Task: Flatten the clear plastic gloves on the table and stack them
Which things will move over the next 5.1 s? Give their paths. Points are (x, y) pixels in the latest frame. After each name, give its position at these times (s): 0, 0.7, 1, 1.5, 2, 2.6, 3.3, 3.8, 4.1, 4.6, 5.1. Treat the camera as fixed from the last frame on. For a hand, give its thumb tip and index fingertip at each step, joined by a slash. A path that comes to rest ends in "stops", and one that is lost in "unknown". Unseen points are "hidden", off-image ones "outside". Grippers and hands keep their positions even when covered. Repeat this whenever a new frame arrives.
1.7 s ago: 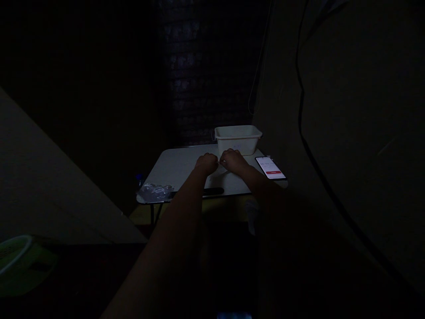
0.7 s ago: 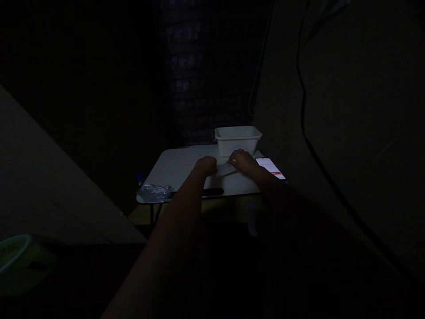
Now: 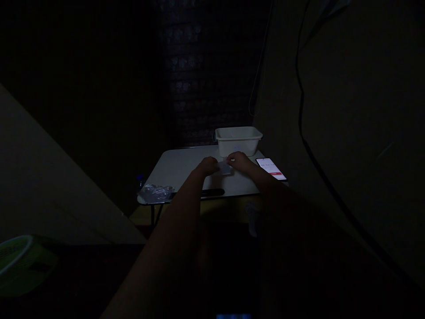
clear plastic glove: (224, 167) (222, 163) (221, 169) (219, 171) (220, 169) (222, 171) (223, 169) (222, 165) (222, 162) (224, 159) (226, 154)
left hand: (218, 170)/(217, 168) (215, 171)/(212, 161) (221, 165)/(219, 160) (215, 164)/(215, 166) (216, 166)/(218, 162) (220, 164)/(220, 165) (216, 158)/(218, 159) (213, 155)/(214, 157) (212, 154)/(212, 155) (213, 153)/(214, 153) (224, 153)/(222, 157)
right hand: (227, 162)/(225, 163) (230, 160)/(227, 161) (225, 165)/(223, 165) (225, 162)/(221, 161) (223, 164)/(221, 164) (224, 164)/(222, 165) (227, 164)/(225, 166) (232, 166)/(230, 168) (232, 157)/(228, 153) (228, 153)/(228, 155) (233, 142)/(236, 153)

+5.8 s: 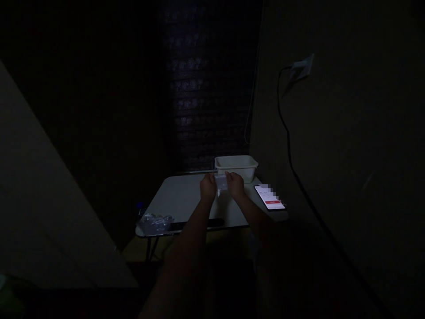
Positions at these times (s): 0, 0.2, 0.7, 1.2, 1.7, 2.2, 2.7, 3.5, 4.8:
right hand: (226, 172)/(225, 181) (227, 171)/(224, 179) (227, 170)/(224, 177) (228, 175)/(228, 183) (234, 170)/(228, 183) (227, 180)/(228, 180) (218, 175)/(223, 183) (218, 175)/(219, 181) (223, 171)/(220, 177)

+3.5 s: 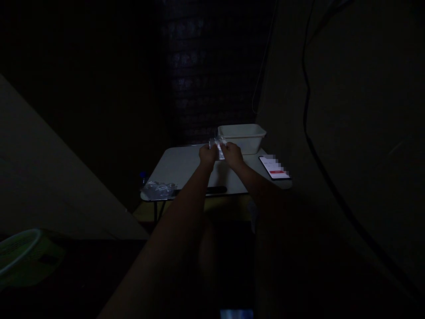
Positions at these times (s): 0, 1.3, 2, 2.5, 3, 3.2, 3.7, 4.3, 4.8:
clear plastic glove: (218, 148) (221, 145) (220, 151) (223, 168) hidden hidden hidden hidden hidden
right hand: (220, 144)/(221, 151) (225, 139)/(222, 146) (223, 142)/(222, 153) (227, 165)/(228, 167) (221, 171)/(222, 163) (220, 173)/(222, 166) stops

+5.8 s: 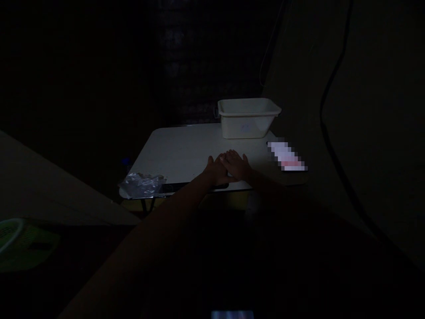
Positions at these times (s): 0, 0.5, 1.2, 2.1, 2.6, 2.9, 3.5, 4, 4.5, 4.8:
left hand: (238, 180)/(235, 157) (237, 179)/(234, 157) (236, 180)/(236, 161) (224, 174)/(223, 172) (223, 172)/(223, 172) (222, 171)/(218, 171) (223, 169)/(219, 170) (214, 157)/(215, 158) (210, 151)/(211, 152) (216, 158)/(217, 156)
right hand: (222, 160)/(224, 154) (223, 160)/(223, 156) (225, 160)/(223, 156) (226, 157)/(225, 152) (226, 158)/(225, 153) (226, 159)/(224, 155) (226, 159)/(225, 154) (239, 139)/(227, 148) unknown

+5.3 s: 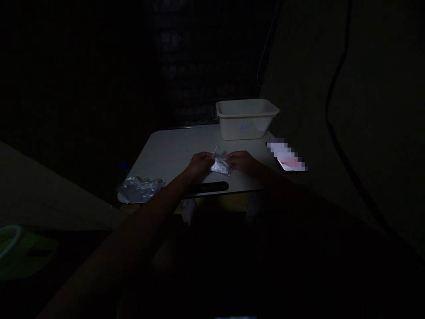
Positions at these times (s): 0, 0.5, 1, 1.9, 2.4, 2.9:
clear plastic glove: (220, 163) (224, 153) (264, 103) (265, 104) (256, 126) hidden
left hand: (215, 162)/(215, 159) (213, 149)/(212, 148) (214, 113)/(212, 113) (216, 121)/(203, 116) (214, 127)/(208, 119) (215, 126)/(211, 121)
right hand: (225, 162)/(226, 160) (230, 150)/(229, 151) (274, 95)/(267, 100) (276, 100)/(270, 104) (265, 118)/(260, 123) unknown

